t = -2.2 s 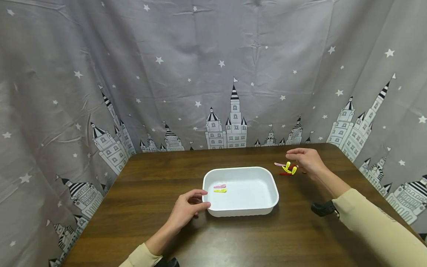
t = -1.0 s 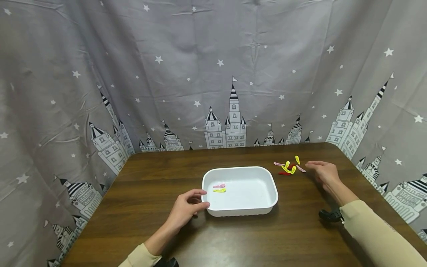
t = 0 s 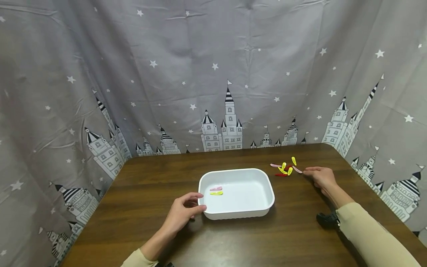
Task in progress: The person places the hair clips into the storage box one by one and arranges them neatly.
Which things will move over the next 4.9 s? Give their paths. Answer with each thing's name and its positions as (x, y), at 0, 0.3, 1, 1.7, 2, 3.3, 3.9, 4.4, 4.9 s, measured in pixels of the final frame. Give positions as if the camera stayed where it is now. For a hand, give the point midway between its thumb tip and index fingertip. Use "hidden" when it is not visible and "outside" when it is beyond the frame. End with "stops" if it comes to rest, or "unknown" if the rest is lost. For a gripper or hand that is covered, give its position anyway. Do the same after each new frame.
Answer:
pink hair clip: (298, 170) (298, 170) (297, 170) (297, 170) (297, 170) (293, 164) (284, 159) (275, 158) (265, 160)
right hand: (295, 170) (294, 172) (292, 172) (292, 173) (292, 173) (290, 166) (281, 161) (271, 159) (261, 161)

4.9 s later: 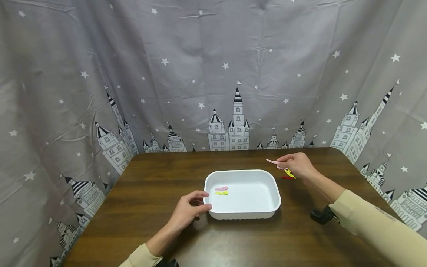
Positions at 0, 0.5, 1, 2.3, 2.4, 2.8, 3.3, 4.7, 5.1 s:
pink hair clip: (272, 162) (260, 166) (250, 169) (226, 185) (224, 186) (222, 190) (223, 195) stops
right hand: (269, 162) (257, 167) (247, 170) (223, 186) (222, 187) (220, 191) (219, 193) stops

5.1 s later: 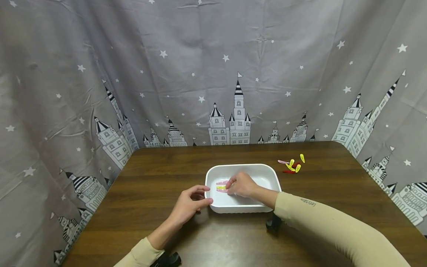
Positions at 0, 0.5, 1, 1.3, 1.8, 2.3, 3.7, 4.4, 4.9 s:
right hand: (219, 191) (219, 188) (226, 178) (233, 169) (246, 158) (261, 151) (289, 155) (291, 163) (290, 165)

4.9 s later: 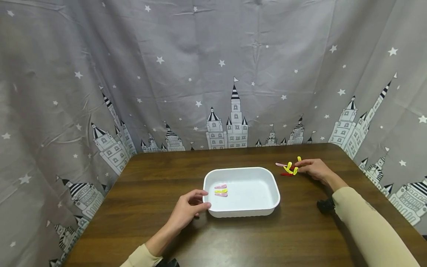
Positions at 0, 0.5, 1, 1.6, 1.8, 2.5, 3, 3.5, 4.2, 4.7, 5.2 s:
yellow hair clip: (296, 171) (295, 171) (296, 171) (296, 173) (295, 174) (295, 175) (295, 177) (295, 177) (294, 176) (297, 177) (303, 177)
right hand: (288, 168) (288, 169) (289, 169) (289, 172) (289, 173) (288, 175) (289, 177) (290, 177) (286, 176) (290, 177) (295, 177)

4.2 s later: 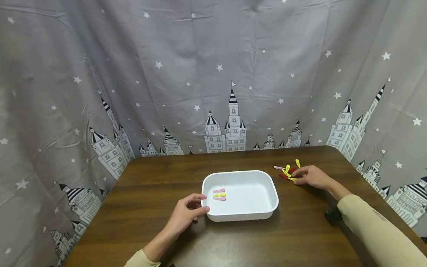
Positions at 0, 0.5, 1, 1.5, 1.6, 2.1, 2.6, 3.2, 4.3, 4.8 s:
yellow hair clip: (292, 179) (295, 180) (301, 180) (301, 180) (301, 180) (301, 180) (302, 180) (303, 180) (296, 169) (284, 165)
right hand: (284, 179) (288, 180) (293, 180) (296, 180) (296, 180) (296, 181) (297, 181) (298, 180) (290, 169) (279, 166)

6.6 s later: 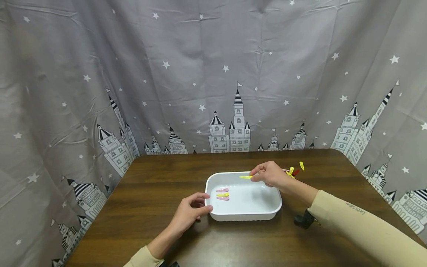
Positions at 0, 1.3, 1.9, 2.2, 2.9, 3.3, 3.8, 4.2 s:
yellow hair clip: (246, 177) (224, 194) (224, 201) stops
right hand: (242, 178) (222, 195) (221, 201) stops

